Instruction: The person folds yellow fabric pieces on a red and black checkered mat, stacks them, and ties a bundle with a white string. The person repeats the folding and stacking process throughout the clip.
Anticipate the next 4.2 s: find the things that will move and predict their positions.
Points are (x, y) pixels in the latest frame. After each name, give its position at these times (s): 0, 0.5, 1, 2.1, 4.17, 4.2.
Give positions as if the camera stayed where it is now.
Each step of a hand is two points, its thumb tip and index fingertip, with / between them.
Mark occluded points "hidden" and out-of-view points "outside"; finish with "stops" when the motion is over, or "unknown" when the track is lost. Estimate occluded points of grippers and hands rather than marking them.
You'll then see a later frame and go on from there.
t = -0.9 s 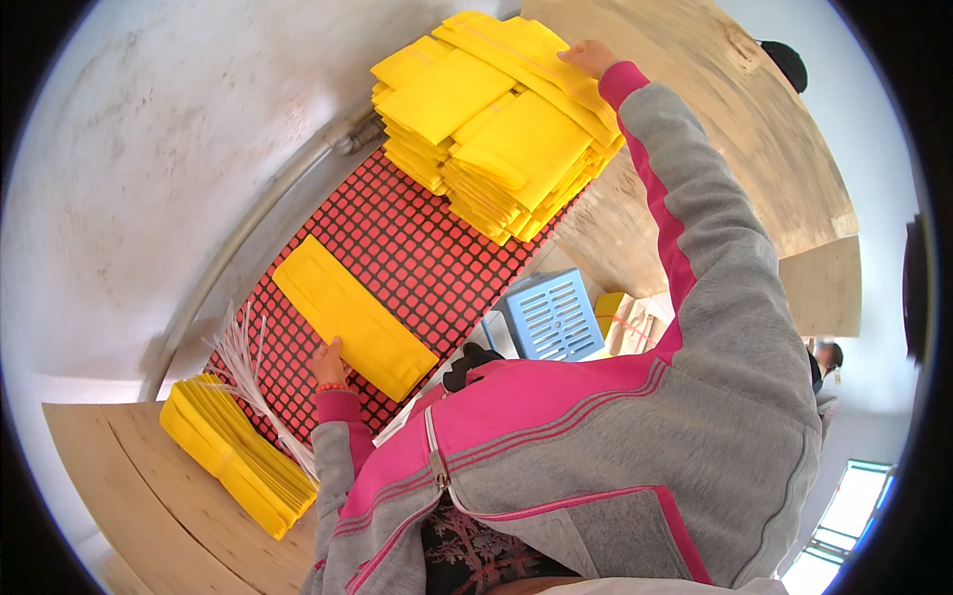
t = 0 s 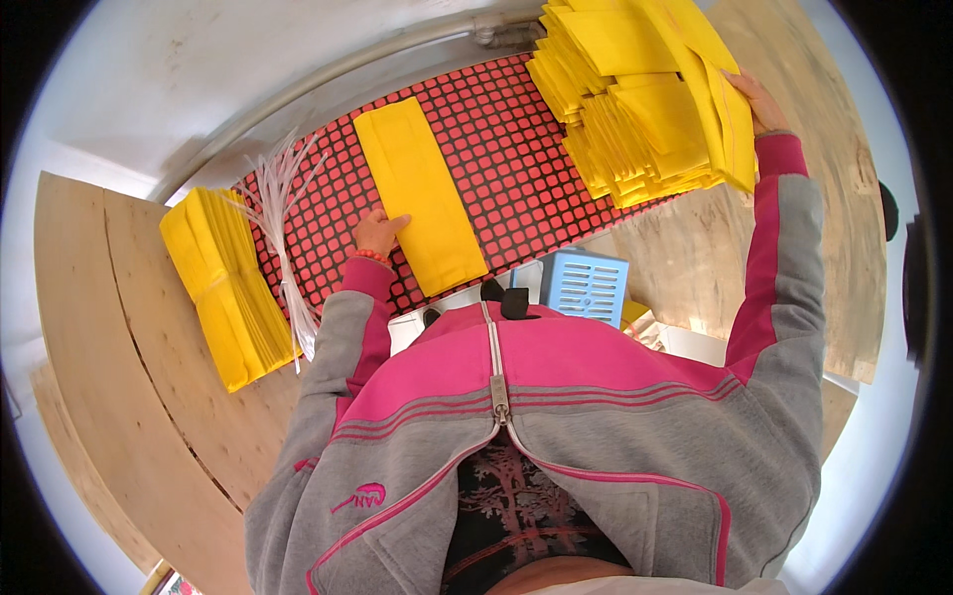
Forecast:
folded yellow fabric piece with pink stripe: (710, 82) (472, 159) (429, 185) (425, 191) (413, 199) (413, 199)
left hand: (403, 212)/(400, 216) (399, 198)/(403, 203) (405, 206)/(397, 213) (394, 209)/(401, 212) (375, 225)/(372, 228) (374, 225)/(371, 228)
right hand: (725, 71)/(711, 65) (503, 147)/(490, 128) (440, 172)/(433, 160) (437, 181)/(431, 172) (731, 144)/(725, 150) (732, 141)/(726, 147)

